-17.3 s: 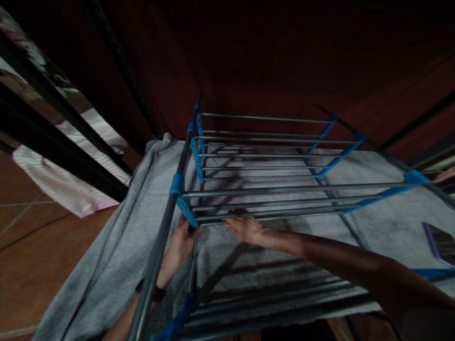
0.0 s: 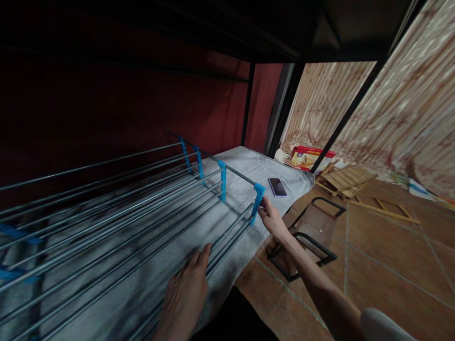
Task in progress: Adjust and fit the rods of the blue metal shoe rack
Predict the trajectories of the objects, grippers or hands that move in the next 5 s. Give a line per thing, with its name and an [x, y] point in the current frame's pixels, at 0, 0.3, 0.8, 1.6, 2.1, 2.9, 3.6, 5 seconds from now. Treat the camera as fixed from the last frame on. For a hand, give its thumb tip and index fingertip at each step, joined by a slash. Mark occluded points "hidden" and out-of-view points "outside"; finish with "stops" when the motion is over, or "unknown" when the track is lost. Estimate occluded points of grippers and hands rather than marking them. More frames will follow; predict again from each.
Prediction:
metal shoe rack with blue connectors: [142, 218] [146, 215] [149, 216] [160, 231] [150, 236] [144, 218] [144, 219] [145, 235]
silver metal rod: [191, 272] [192, 270] [193, 271] [197, 285] [197, 286] [195, 270] [196, 270] [190, 292]
left hand: [196, 265]/[207, 246] [194, 270]/[210, 247] [196, 269]/[209, 248] [206, 278]/[218, 254] [205, 278]/[217, 251] [203, 265]/[213, 246] [206, 262]/[215, 248] [212, 265]/[217, 259]

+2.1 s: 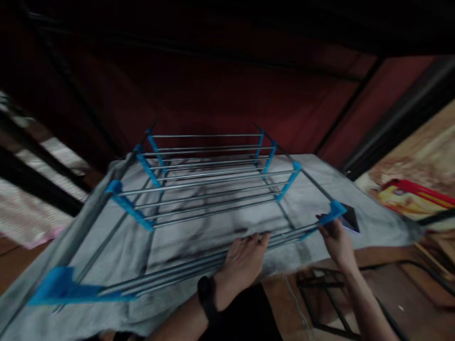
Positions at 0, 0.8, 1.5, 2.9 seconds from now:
metal shoe rack with blue connectors: [213, 197] [212, 183] [211, 183] [210, 195]
silver metal rod: [229, 255] [232, 242] [232, 242] [223, 256]
left hand: [254, 253]/[268, 238] [254, 242]/[264, 233] [258, 241]/[266, 235] [261, 247]/[266, 246]

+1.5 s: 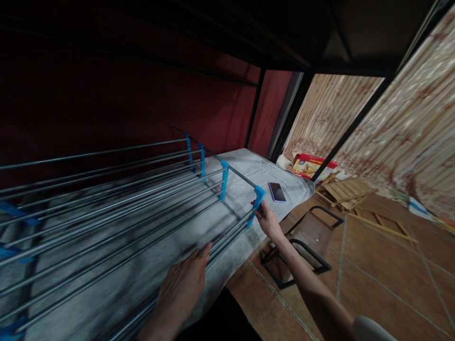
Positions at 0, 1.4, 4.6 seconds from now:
metal shoe rack with blue connectors: [142, 210] [133, 230] [129, 238]
silver metal rod: [188, 267] [168, 296] [149, 307]
left hand: [201, 258]/[211, 245] [207, 262]/[212, 257] outside

